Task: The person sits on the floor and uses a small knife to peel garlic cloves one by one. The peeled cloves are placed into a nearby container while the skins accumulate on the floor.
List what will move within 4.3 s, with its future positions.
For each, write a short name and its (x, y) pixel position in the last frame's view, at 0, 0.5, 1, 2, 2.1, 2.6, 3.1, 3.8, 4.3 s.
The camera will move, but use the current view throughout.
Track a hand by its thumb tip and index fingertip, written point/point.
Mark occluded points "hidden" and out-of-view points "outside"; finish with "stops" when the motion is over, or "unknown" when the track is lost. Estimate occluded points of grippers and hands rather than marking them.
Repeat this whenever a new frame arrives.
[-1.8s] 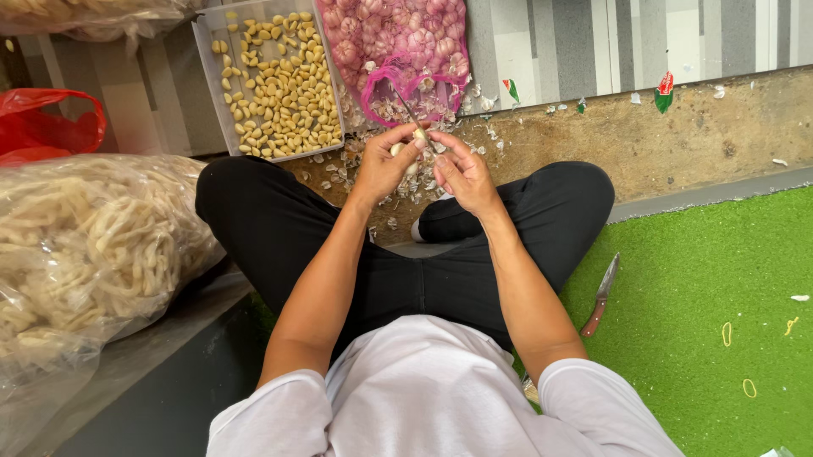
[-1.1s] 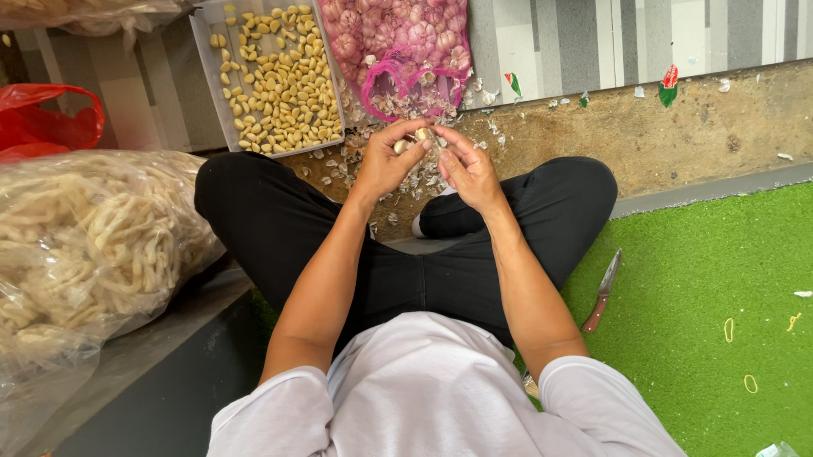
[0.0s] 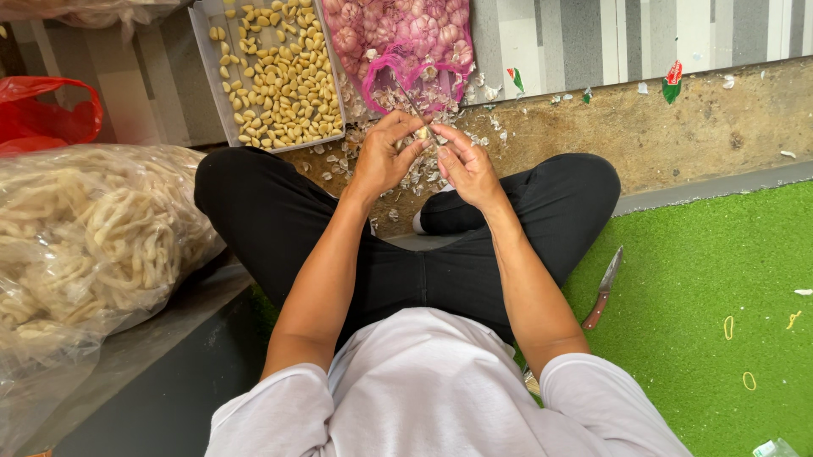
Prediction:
white-handled knife: (424, 123) (453, 125) (430, 132) (436, 132) (446, 129) (428, 135) stops
handful of garlic cloves: (418, 136) (410, 128) (415, 135) (411, 135) (412, 133) (412, 138) (410, 138) (409, 140) (403, 145)
right hand: (439, 151)/(432, 127) (456, 138)/(450, 123) (440, 154)/(433, 124) (441, 149)/(437, 124) (450, 142)/(447, 118) (440, 157)/(431, 130) (442, 153)/(435, 129) (441, 157)/(433, 132) (435, 155)/(430, 129)

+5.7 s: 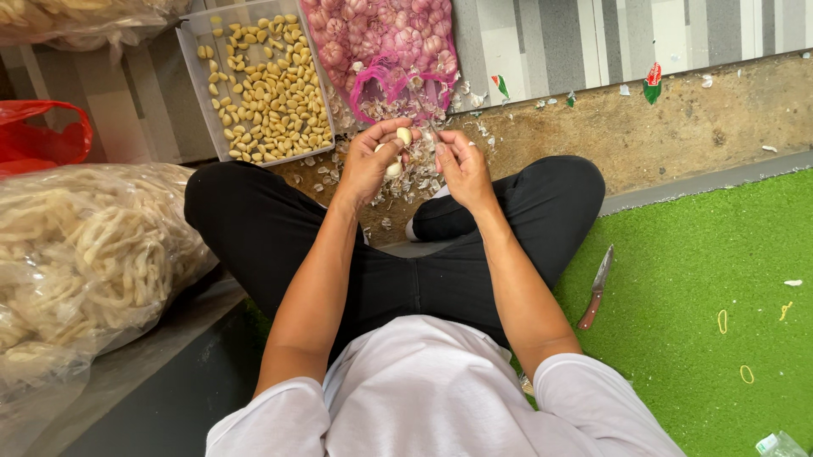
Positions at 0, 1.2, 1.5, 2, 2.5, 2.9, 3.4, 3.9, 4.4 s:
white-handled knife: (434, 137) (413, 142) (411, 134) (416, 142) (418, 143) (420, 141) (421, 141) (427, 134) (429, 129)
handful of garlic cloves: (396, 143) (396, 146) (398, 147) (399, 146) (398, 146) (400, 145) (400, 145) (387, 138) (364, 136)
left hand: (400, 141)/(409, 122) (402, 140)/(409, 129) (402, 140)/(410, 132) (401, 141)/(411, 128) (403, 143)/(410, 128) (406, 146)/(408, 128) (408, 147)/(409, 129) (391, 134)/(395, 119) (347, 115)/(358, 111)
right hand: (435, 145)/(430, 135) (421, 164)/(417, 133) (421, 160)/(417, 134) (423, 162)/(418, 131) (423, 160)/(418, 133) (425, 160)/(418, 132) (426, 158)/(420, 133) (431, 152)/(427, 123) (432, 147)/(426, 138)

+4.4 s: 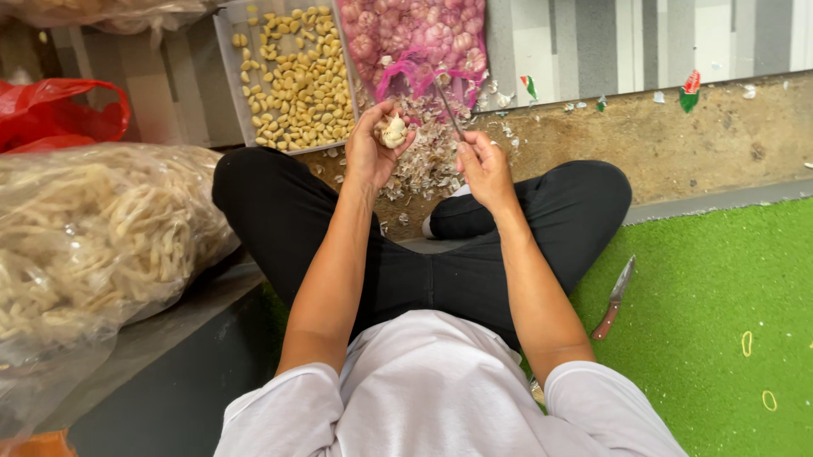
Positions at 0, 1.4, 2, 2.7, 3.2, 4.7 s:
white-handled knife: (457, 128) (443, 140) (444, 139) (450, 140) (446, 138) (441, 132)
handful of garlic cloves: (393, 131) (424, 136) stops
left hand: (378, 109)/(388, 106) (429, 129)/(431, 125) (431, 132)/(435, 129) (436, 137)/(437, 132) stops

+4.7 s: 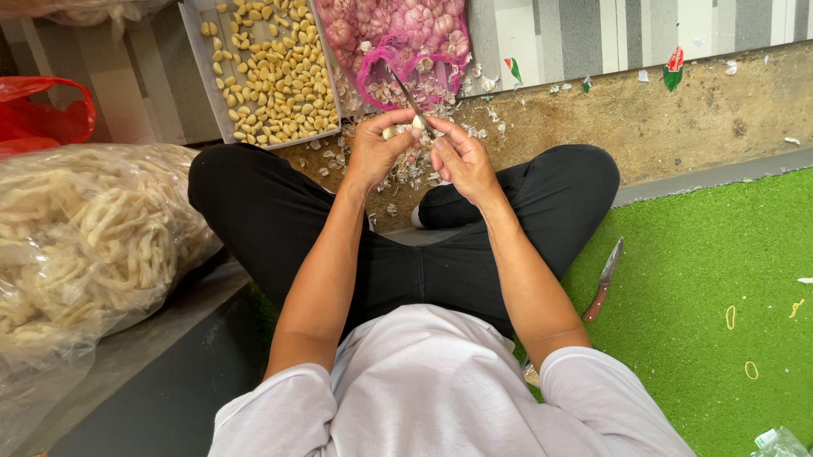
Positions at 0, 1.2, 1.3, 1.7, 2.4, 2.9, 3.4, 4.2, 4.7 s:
white-handled knife: (423, 121) (429, 119) (428, 119) (428, 118) (425, 120) (424, 121) (422, 121) (426, 114) (453, 112)
handful of garlic cloves: (409, 127) (412, 127) (412, 126) (408, 125) (409, 127) (408, 125) (405, 125) (407, 122) (351, 120)
left hand: (417, 131)/(419, 114) (415, 131)/(423, 111) (415, 130)/(422, 111) (421, 128)/(418, 117) (424, 134)/(423, 124) (420, 131)/(421, 122) (416, 126)/(420, 117) (417, 122)/(421, 101) (316, 93)/(336, 92)
right hand: (435, 143)/(426, 119) (442, 140)/(429, 121) (440, 140)/(430, 121) (440, 139)/(430, 120) (437, 140)/(426, 118) (435, 140)/(425, 116) (435, 142)/(424, 117) (436, 134)/(430, 108) (456, 126)/(448, 109)

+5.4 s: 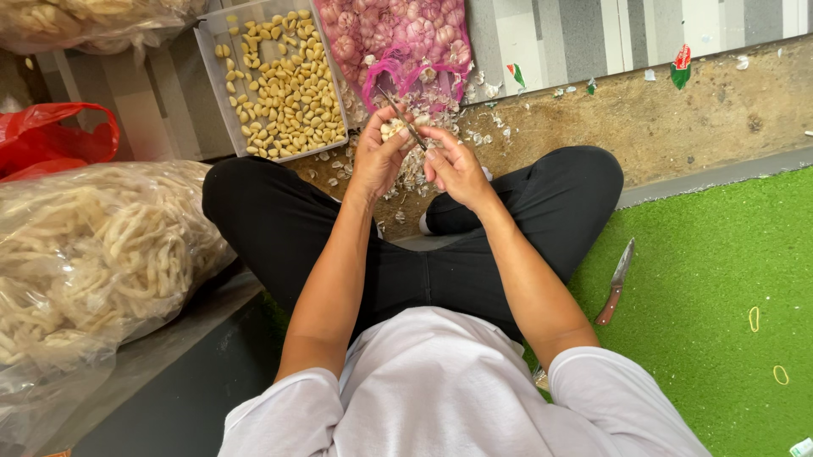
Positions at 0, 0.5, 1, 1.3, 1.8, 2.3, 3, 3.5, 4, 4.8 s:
white-handled knife: (414, 133) (415, 132) (414, 143) (418, 139) (429, 138) (427, 136) (416, 139) (419, 129) (395, 119) (392, 119)
handful of garlic cloves: (393, 129) (392, 133) (390, 144) (393, 145) (397, 142) (399, 145) (395, 142) (389, 133) (381, 127) (383, 126)
left hand: (405, 131)/(400, 108) (406, 136)/(402, 118) (398, 137)/(394, 120) (403, 138)/(403, 122) (414, 140)/(413, 128) (418, 136)/(420, 130) (407, 133)/(409, 128) (404, 128)/(401, 123) (391, 123)/(387, 117) (390, 123)/(387, 115)
right hand: (428, 154)/(418, 130) (427, 154)/(421, 130) (427, 156)/(415, 148) (429, 152)/(414, 149) (437, 144)/(420, 144) (435, 143)/(419, 140) (420, 157)/(418, 126) (424, 143)/(421, 116) (401, 144)/(395, 120) (397, 140)/(391, 116)

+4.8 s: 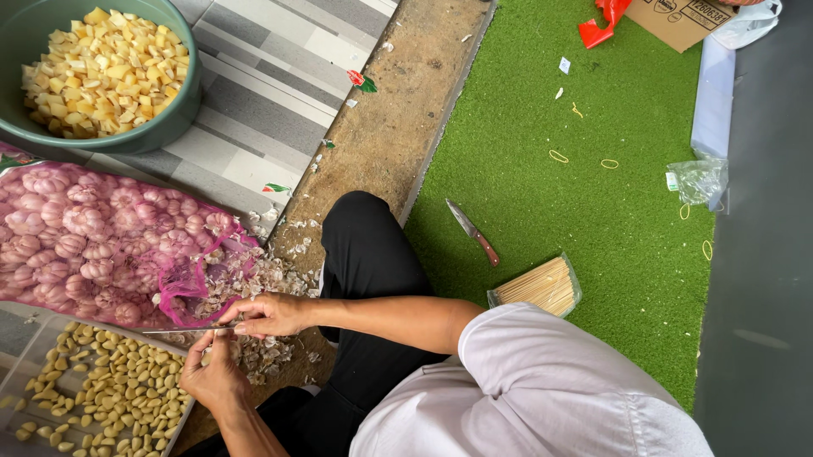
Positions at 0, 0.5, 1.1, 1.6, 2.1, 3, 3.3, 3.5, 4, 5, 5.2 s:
white-handled knife: (218, 328) (211, 327) (199, 326) (212, 294) (191, 321) (209, 280) (206, 285) (198, 299) (208, 300) (213, 279) (193, 189)
handful of garlic cloves: (220, 338) (216, 336) (221, 342) (211, 343) (210, 340) (189, 324) (196, 313) (195, 316) (200, 316) (195, 307) (178, 316)
left hand: (221, 330)/(214, 328) (218, 329)/(209, 325) (197, 329)/(200, 325) (181, 328)/(186, 330) (182, 328)/(185, 329) (199, 313)/(183, 301) (206, 309)/(191, 295) (205, 310)/(190, 299) (210, 307)/(195, 298) (204, 309)/(194, 296) (182, 309)/(170, 298)
right hand: (238, 335)/(217, 325) (233, 333)/(216, 325) (216, 327)/(205, 328) (203, 300)/(199, 295) (203, 322)/(187, 321) (217, 279)/(203, 277) (223, 289)/(208, 285) (217, 306)/(195, 297) (227, 303)/(206, 297) (228, 278)/(204, 271) (224, 195)/(171, 206)

